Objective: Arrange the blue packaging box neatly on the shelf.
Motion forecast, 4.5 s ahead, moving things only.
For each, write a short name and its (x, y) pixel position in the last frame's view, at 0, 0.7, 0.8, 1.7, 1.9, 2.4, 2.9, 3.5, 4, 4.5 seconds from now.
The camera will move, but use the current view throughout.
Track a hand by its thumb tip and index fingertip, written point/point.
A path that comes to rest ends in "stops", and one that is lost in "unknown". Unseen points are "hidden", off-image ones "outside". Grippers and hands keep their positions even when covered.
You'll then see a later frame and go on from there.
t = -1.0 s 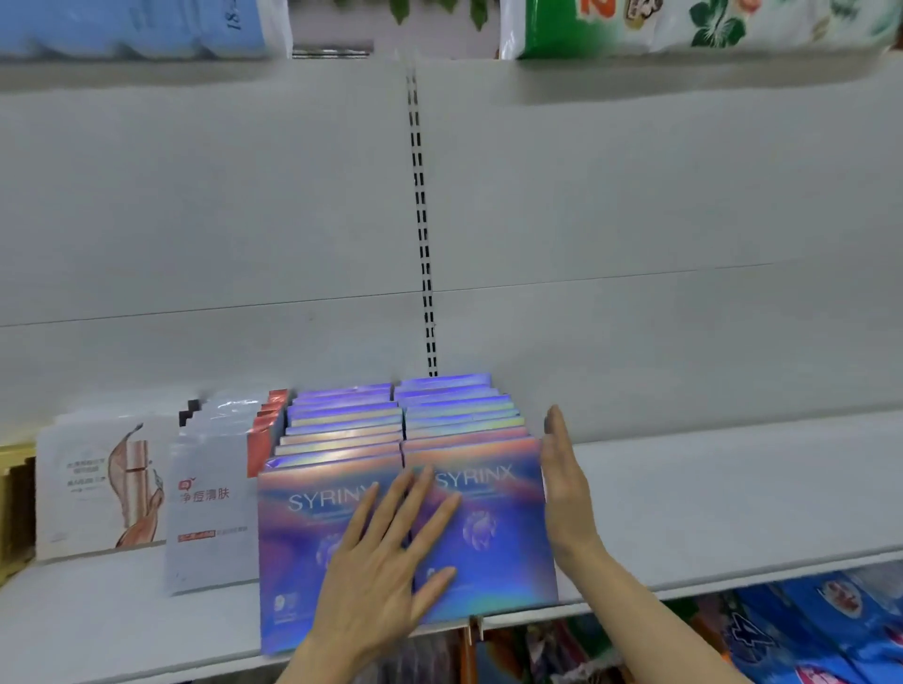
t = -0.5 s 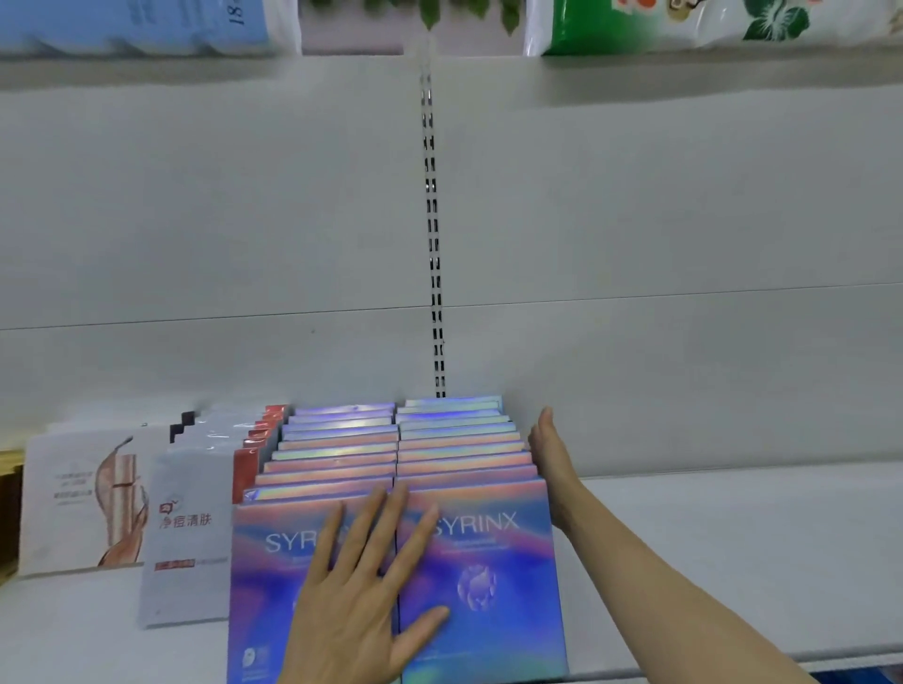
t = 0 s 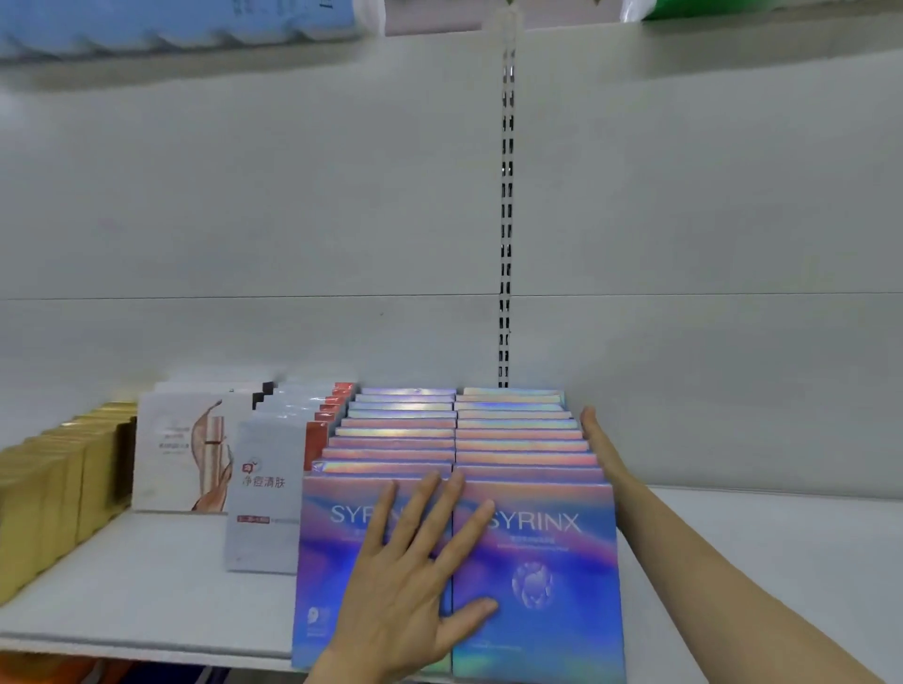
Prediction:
row of iridescent blue SYRINX boxes: (533, 543) (550, 547) (554, 546) (554, 538) stops
stack of silver and red mask sachets: (268, 487) (268, 487) (268, 487) (316, 489) (312, 488) (270, 489) (300, 489) stops
stack of white cosmetic boxes: (188, 450) (188, 450) (188, 450) (188, 450) (188, 450) (197, 448) (208, 453) (188, 451) stops
row of gold and black 377 boxes: (56, 494) (56, 494) (56, 494) (56, 494) (56, 494) (56, 494) (56, 494) (56, 494) outside outside
left hand: (493, 592)/(482, 496) (388, 575)/(377, 482) (375, 580)/(375, 490) (332, 383)/(323, 384) (304, 382)/(316, 371) (192, 414)/(193, 381) (202, 408)/(209, 381) (27, 405)/(51, 398) (65, 414)/(105, 439) (86, 414)/(134, 436)
right hand: (598, 391)/(546, 423) (389, 534)/(418, 467) (389, 533)/(425, 474) (317, 514)/(362, 450) (296, 511)/(344, 446) (240, 444)/(282, 393) (281, 475)/(315, 431) (65, 483)/(146, 447) outside outside/(12, 493)

